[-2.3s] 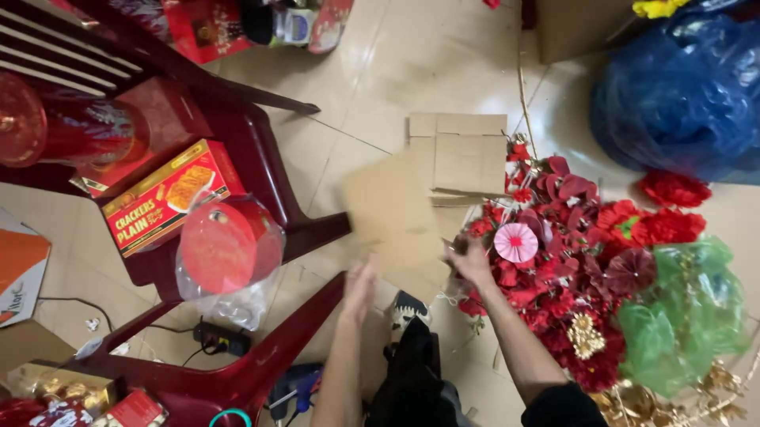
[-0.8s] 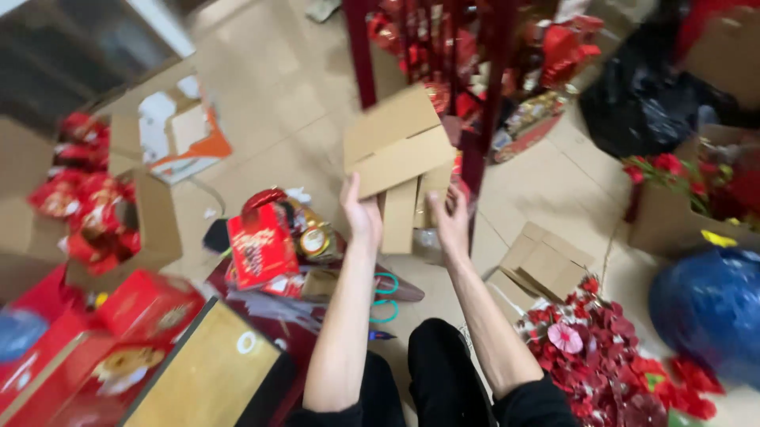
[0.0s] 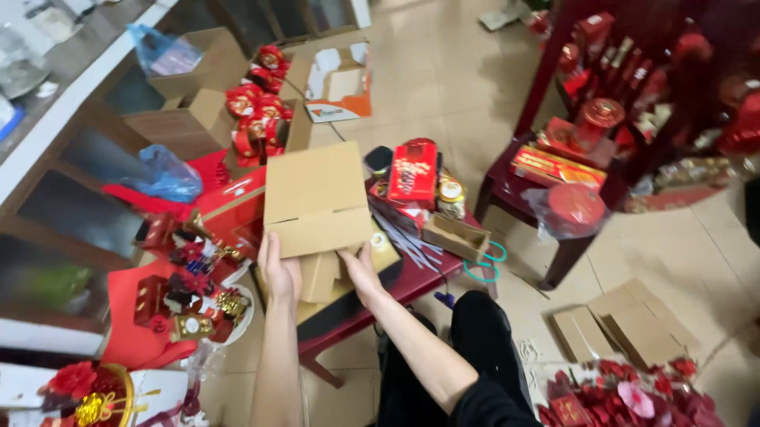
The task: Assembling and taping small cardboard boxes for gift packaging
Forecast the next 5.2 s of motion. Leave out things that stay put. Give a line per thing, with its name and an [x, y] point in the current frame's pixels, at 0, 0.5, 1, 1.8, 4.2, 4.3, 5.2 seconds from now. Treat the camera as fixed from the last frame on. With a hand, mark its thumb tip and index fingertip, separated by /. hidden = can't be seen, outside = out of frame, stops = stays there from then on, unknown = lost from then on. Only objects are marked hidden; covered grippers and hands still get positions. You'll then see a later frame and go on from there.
flat brown cardboard sheet: [316, 198] [369, 195] [583, 233] [588, 203] stops
flattened cardboard box with folded flaps: [641, 323] [641, 323] [641, 323] [641, 323] [609, 144] [592, 147] [593, 176]
small brown cardboard box: [581, 333] [581, 333] [581, 333] [581, 333] hidden hidden [388, 376]
small brown cardboard box: [315, 276] [305, 247] stops
small brown cardboard box: [347, 263] [347, 237] [347, 211] stops
left hand: [274, 233]/[272, 216] [333, 246]/[334, 229] [406, 311]/[391, 280] [598, 329]/[602, 295] unknown
right hand: [334, 240]/[364, 234] [415, 216]/[415, 201] [608, 239]/[614, 236] [563, 360]/[609, 328] [608, 198]/[611, 158] [575, 195]/[566, 152] [394, 369]/[390, 322]

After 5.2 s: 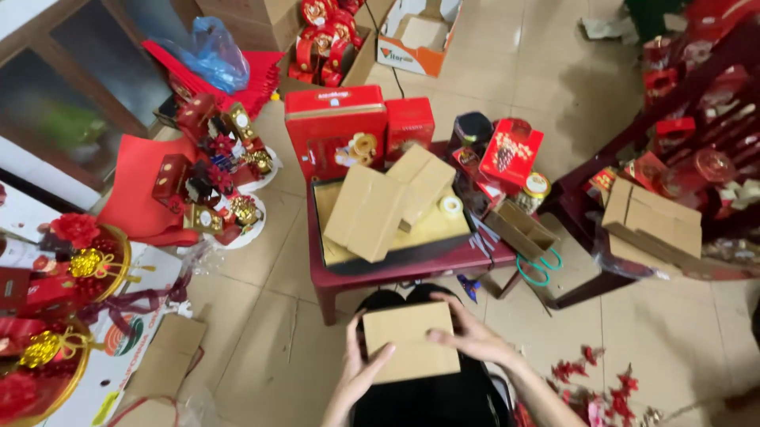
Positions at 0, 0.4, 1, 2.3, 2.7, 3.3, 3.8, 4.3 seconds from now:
small brown cardboard box: [411, 342] [418, 363] [405, 356] [460, 262] [464, 267] [451, 299] [453, 308] [446, 332]
small brown cardboard box: [365, 212] [365, 212] [371, 209] [372, 270] [374, 270] [391, 288] [385, 288] [401, 290]
left hand: [394, 352]/[361, 312] [394, 357]/[364, 330] [375, 215]/[340, 201] [399, 281]/[335, 260] [397, 287]/[348, 258] [405, 315]/[364, 273] [372, 305]/[357, 280] [437, 307]/[404, 276]
right hand: [432, 339]/[433, 295] [451, 335]/[449, 312] [391, 248]/[405, 233] [486, 282]/[497, 247] [486, 288]/[501, 251] [464, 301]/[467, 288] [474, 322]/[481, 301] [468, 332]/[465, 335]

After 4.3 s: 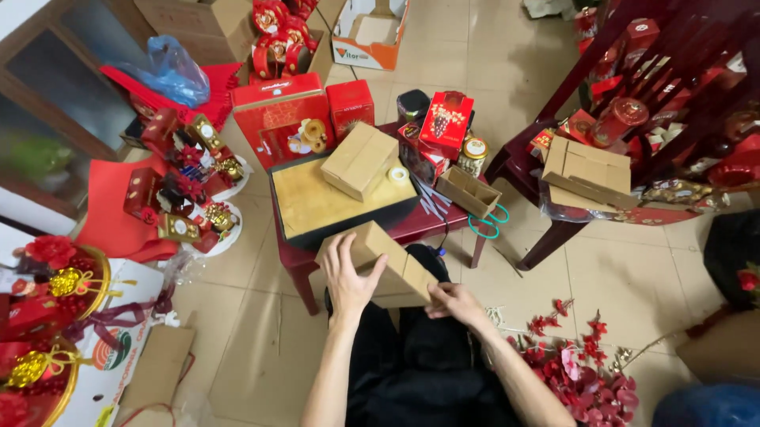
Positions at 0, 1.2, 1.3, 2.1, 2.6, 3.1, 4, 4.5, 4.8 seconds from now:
small brown cardboard box: [406, 285] [404, 313] [411, 312] [403, 314] [403, 314] [403, 314] [405, 315] stops
small brown cardboard box: [366, 257] [380, 270] stops
small roll of clear tape: [398, 174] [431, 222] [429, 229] [415, 248] [413, 252] [435, 268] [438, 282] [438, 293] [433, 300]
left hand: [389, 259]/[357, 235] [411, 265]/[404, 255] [412, 266]/[408, 260] [405, 262]/[404, 241] [403, 266]/[401, 260] [396, 267]/[394, 267] [402, 269]/[406, 263] [409, 297]/[411, 260] [405, 295]/[406, 260]
right hand: [431, 285]/[432, 291] [437, 220]/[445, 209] [437, 230]/[447, 218] [419, 254]/[421, 254] [417, 258]/[417, 259] [432, 258]/[423, 256] [441, 281]/[432, 273] [445, 301]/[442, 289] [434, 307]/[431, 294]

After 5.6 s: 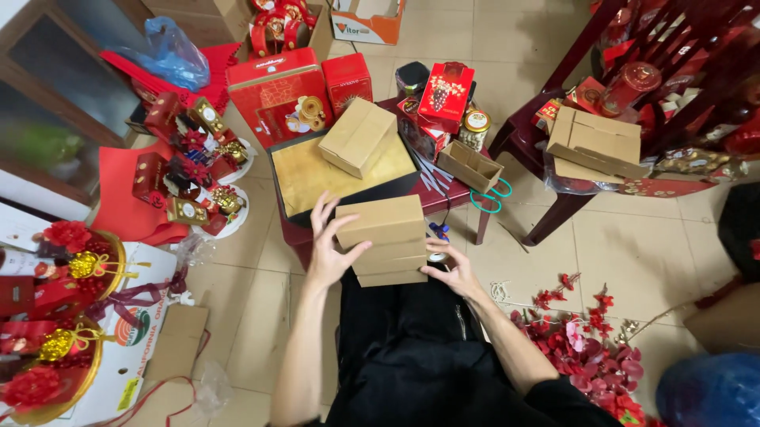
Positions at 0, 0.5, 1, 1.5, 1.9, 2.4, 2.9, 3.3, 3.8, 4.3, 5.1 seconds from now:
small brown cardboard box: [392, 263] [387, 261] [380, 259] [344, 238] [333, 238] [334, 241] [333, 238] [340, 232] [337, 225] [336, 211] [369, 204]
small brown cardboard box: [380, 224] [374, 223] [364, 219] [275, 209] [258, 204] [265, 197] [263, 195] [274, 183] [270, 177] [264, 168] [292, 175]
small roll of clear tape: [436, 257] [434, 254] [428, 248] [388, 218] [374, 214] [375, 214] [373, 215] [377, 205] [383, 201] [397, 227] [423, 209]
left hand: [373, 240]/[360, 213] [374, 246]/[334, 228] [357, 234]/[324, 225] [285, 249]/[280, 232] [264, 248]/[261, 225] [267, 241]/[268, 224] [275, 226]/[258, 223] [287, 219]/[263, 221] [274, 210]/[262, 215] [261, 205]/[275, 199] [287, 196]/[270, 214]
right hand: [420, 268]/[425, 245] [414, 267]/[419, 243] [408, 261]/[413, 237] [369, 244]/[366, 211] [351, 245]/[344, 214] [352, 245]/[347, 215] [349, 244]/[344, 213] [352, 232]/[348, 197] [382, 198]/[374, 183] [396, 224]/[391, 209] [395, 223]/[430, 187]

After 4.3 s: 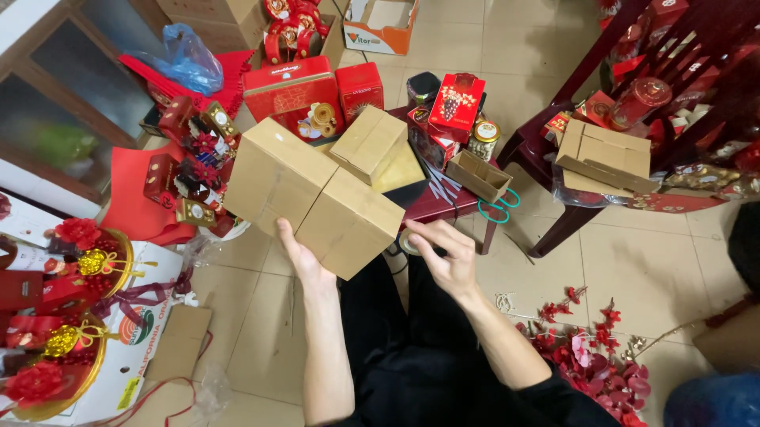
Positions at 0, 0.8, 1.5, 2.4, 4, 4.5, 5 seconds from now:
small brown cardboard box: [350, 223] [387, 218] [429, 205] [385, 249] [400, 244] [391, 259] [394, 250]
small brown cardboard box: [279, 178] [308, 186] [351, 193] [391, 281] stops
small roll of clear tape: [412, 241] [436, 222] [474, 194] [365, 221] [378, 228] [402, 228] [429, 229]
left hand: [275, 214]/[288, 208] [305, 208]/[285, 224] [332, 242]/[302, 229] [422, 314]/[424, 303] [397, 262]/[371, 204] [402, 268]/[374, 215] [392, 272]/[371, 212]
right hand: [411, 238]/[406, 223] [408, 236]/[444, 201] [454, 205]/[475, 169] [384, 251]/[347, 228] unknown

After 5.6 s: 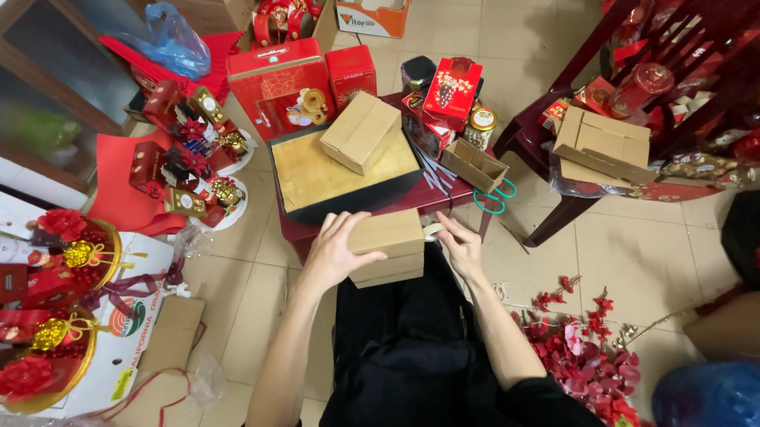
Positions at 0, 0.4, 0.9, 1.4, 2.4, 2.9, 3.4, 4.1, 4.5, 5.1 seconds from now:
small brown cardboard box: [385, 237] [384, 238] [367, 242] [380, 246] [361, 264] [360, 268] [361, 269] [364, 271] [364, 268] [360, 263]
small brown cardboard box: [389, 269] [389, 270] [378, 276] [437, 235] [414, 255] [414, 260] [412, 262] [413, 262] [414, 260] [415, 246]
small roll of clear tape: [432, 231] [430, 247] [422, 250] [418, 218] [395, 230] [397, 234] [395, 234] [393, 236] [416, 233] [452, 227]
left hand: [385, 261]/[371, 215] [384, 261]/[368, 212] [374, 262]/[320, 232] [384, 271]/[355, 266] [394, 264]/[382, 213] [400, 264]/[391, 212] [394, 265]/[385, 217] stops
right hand: [437, 234]/[438, 216] [432, 247]/[431, 231] [404, 282]/[420, 236] [432, 244]/[409, 217] [409, 256]/[385, 234] [413, 258]/[391, 232] [410, 257]/[389, 234] [411, 258]/[385, 232] [399, 244]/[379, 232] [450, 228]/[439, 219]

